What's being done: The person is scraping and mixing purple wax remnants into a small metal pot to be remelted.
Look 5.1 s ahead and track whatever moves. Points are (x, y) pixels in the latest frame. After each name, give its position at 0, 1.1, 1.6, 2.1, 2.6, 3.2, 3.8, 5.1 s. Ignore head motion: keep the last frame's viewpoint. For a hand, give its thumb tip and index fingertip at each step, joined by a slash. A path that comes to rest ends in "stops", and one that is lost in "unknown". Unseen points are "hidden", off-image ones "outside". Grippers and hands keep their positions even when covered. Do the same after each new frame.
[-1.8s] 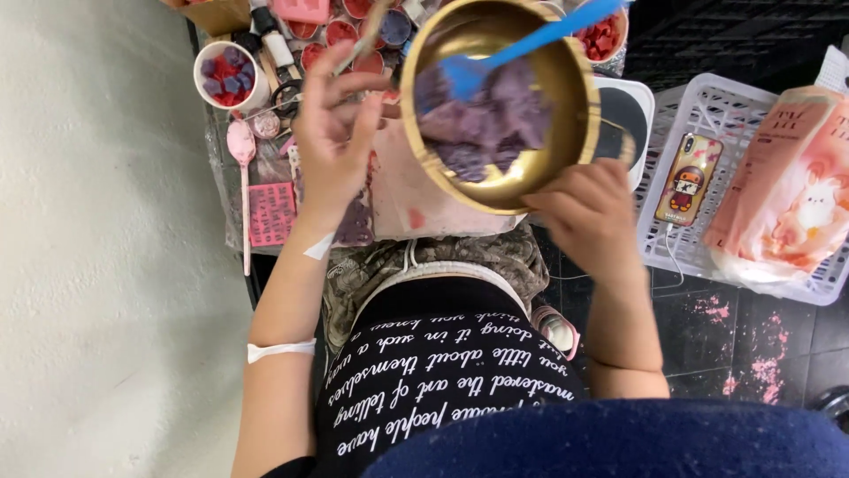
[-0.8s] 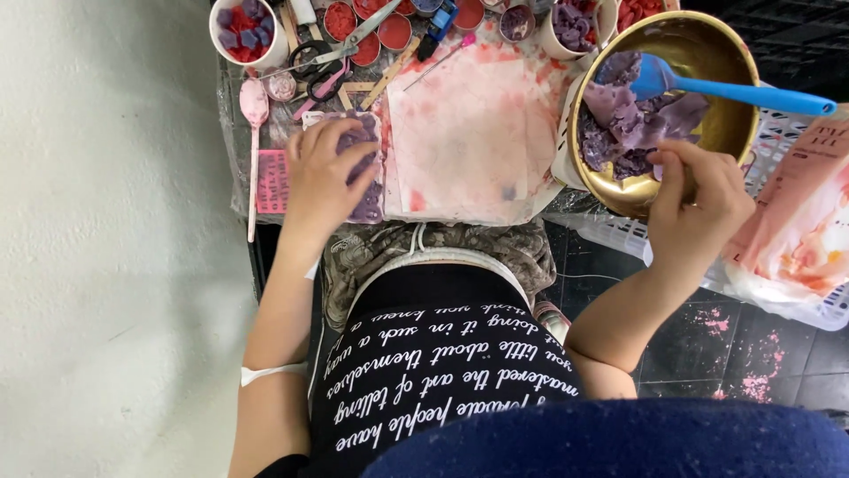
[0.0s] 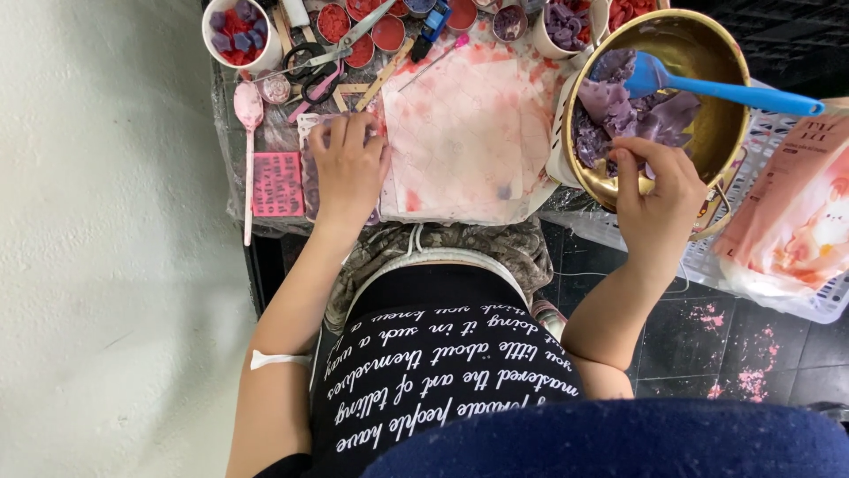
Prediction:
blue silicone spatula: (716, 89) (716, 89) (716, 89) (716, 89) (716, 135) (728, 159) (709, 161) (737, 179)
left hand: (388, 150)/(380, 145) (408, 123)/(408, 121) (429, 42)/(437, 40) (561, 79)/(571, 67) (636, 143)/(666, 101) (677, 132)/(673, 113) (667, 124)/(663, 119) (472, 43)/(463, 36)
right hand: (622, 154)/(624, 147) (659, 172)/(668, 173) (713, 177)/(715, 173) (753, 148)/outside (744, 129)/(735, 123) (766, 173)/(751, 165) (744, 170)/(727, 167) (781, 208)/(761, 201)

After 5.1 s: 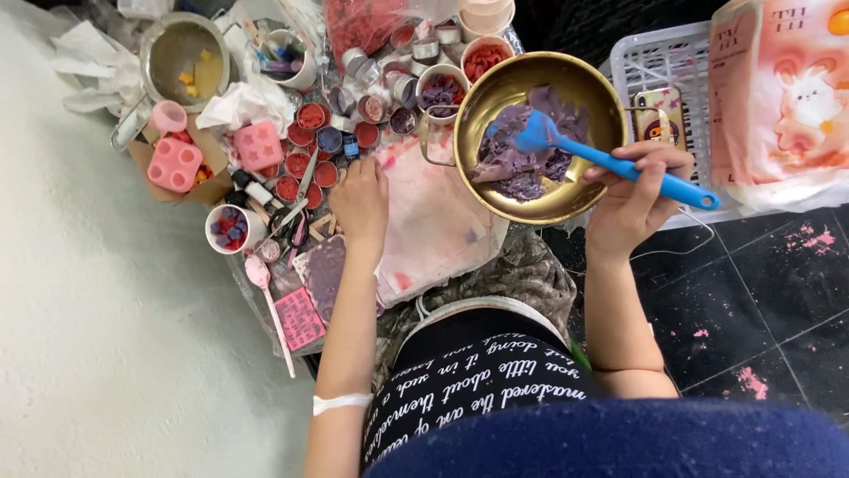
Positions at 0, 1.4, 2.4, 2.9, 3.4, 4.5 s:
blue silicone spatula: (608, 161) (644, 160) (641, 167) (620, 171) (616, 176) (603, 190)
thin metal pick with pink tip: hidden hidden (406, 181) (469, 179) (561, 176) (533, 163)
left hand: (377, 167)/(370, 166) (386, 190)/(377, 184) (408, 205)/(415, 200) (374, 188)/(373, 163) (551, 189)/(546, 184) (531, 185)/(520, 188)
right hand: (661, 164)/(649, 164) (704, 175)/(680, 173) (711, 182)/(681, 180) (672, 179)/(654, 178) (677, 189)/(653, 185) (661, 202)/(639, 199)

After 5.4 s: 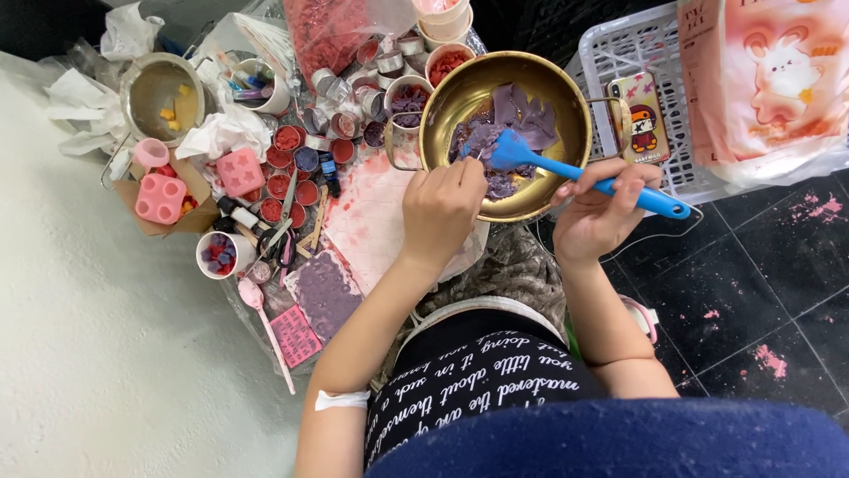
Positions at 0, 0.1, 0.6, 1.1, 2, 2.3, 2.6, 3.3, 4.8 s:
blue silicone spatula: (584, 177) (584, 176) (585, 178) (588, 173) (586, 173) (591, 177) (596, 172) (585, 210) (575, 218)
thin metal pick with pink tip: (478, 158) (479, 157) (484, 152) (494, 162) (512, 181) (504, 175) (496, 168) (481, 154) hidden
left hand: (478, 173)/(471, 184) (489, 177)/(480, 188) (478, 168)/(473, 175) (492, 179)/(490, 178) (510, 188)/(500, 197) (494, 181)/(492, 180) (470, 169)/(462, 184) (472, 169)/(474, 168) (481, 165)/(474, 164)
right hand: (642, 182)/(622, 183) (643, 184)/(622, 183) (644, 186)/(623, 185) (651, 174)/(625, 182) (649, 187)/(639, 179) (667, 200)/(641, 182) (681, 192)/(649, 179) (659, 250)/(642, 215) (649, 267)/(630, 230)

